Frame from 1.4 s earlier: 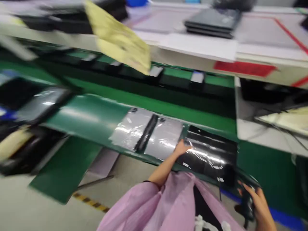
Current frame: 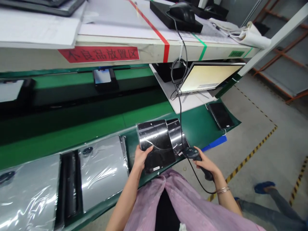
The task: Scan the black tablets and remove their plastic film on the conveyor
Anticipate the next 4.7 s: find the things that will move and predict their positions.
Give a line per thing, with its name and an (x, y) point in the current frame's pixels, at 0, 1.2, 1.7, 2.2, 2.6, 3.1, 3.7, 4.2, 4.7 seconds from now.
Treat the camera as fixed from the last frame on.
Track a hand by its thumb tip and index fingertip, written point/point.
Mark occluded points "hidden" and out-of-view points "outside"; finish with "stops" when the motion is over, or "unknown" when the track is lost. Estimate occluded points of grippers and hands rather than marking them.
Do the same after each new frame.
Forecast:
black handheld barcode scanner: (196, 158) (189, 166) (193, 163) (216, 143) (214, 145) (209, 149) stops
black tablet with film and white label: (156, 145) (170, 138) (174, 137) (186, 130) stops
left hand: (153, 146)/(146, 144) (167, 141)/(161, 141) (170, 139)/(164, 139) (181, 133)/(176, 134) stops
right hand: (195, 163)/(194, 147) (188, 172)/(189, 156) (192, 169)/(192, 153) (217, 145)/(212, 137) (214, 147)/(210, 139) (208, 152)/(205, 142) stops

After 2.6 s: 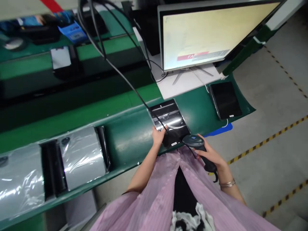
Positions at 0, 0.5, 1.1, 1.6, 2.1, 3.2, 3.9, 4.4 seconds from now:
black handheld barcode scanner: (198, 146) (191, 150) (192, 151) (191, 151) (189, 151) (200, 146) (196, 146) (194, 148)
black tablet with film and white label: (169, 123) (170, 124) (169, 124) (169, 123) (169, 124) (166, 125) (136, 138) (137, 136)
left hand: (166, 126)/(159, 126) (167, 127)/(160, 126) (166, 127)/(160, 125) (166, 127)/(160, 126) (166, 127)/(159, 128) (162, 127)/(157, 126) (134, 142)/(129, 142) (136, 142)/(121, 140)
right hand: (196, 151)/(198, 135) (187, 155)/(191, 139) (187, 157)/(192, 140) (186, 157)/(191, 140) (184, 156)/(189, 140) (195, 150)/(200, 136) (195, 153)/(195, 135) (195, 155)/(193, 140)

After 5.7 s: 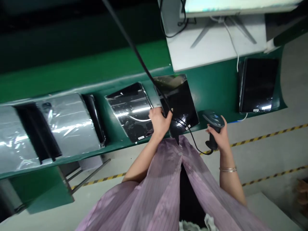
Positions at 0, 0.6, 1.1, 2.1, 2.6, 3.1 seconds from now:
black handheld barcode scanner: (213, 124) (207, 115) (205, 118) (207, 111) (206, 114) (204, 125)
black tablet with film and white label: (177, 105) (190, 99) (172, 106) (104, 114) (106, 151) (130, 121)
left hand: (170, 110)/(164, 113) (191, 105)/(187, 99) (162, 106)/(158, 103) (40, 140)/(50, 122) (120, 120)/(129, 129) (112, 119)/(118, 123)
right hand: (208, 127)/(220, 116) (204, 114)/(219, 101) (204, 117)/(204, 110) (209, 114)/(203, 111) (206, 111)/(204, 109) (178, 125)/(171, 125)

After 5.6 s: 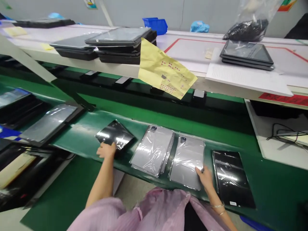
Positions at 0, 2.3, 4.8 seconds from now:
gray-backed tablet in plastic film: (153, 150) (153, 150) (229, 177)
left hand: (122, 140)/(118, 141) (169, 138)/(168, 140) unknown

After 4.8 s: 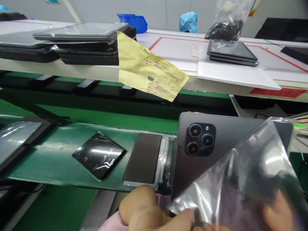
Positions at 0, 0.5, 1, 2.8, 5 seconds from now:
gray-backed tablet in plastic film: (231, 176) (217, 171) (198, 163) (210, 172) hidden

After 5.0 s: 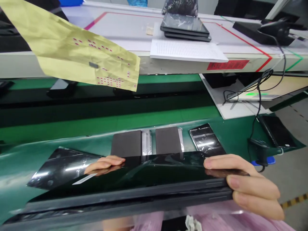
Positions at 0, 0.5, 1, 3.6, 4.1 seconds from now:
gray-backed tablet in plastic film: hidden (165, 172) (162, 168) hidden (172, 194)
gray-backed tablet in plastic film: hidden (163, 193) (162, 186) hidden (173, 145)

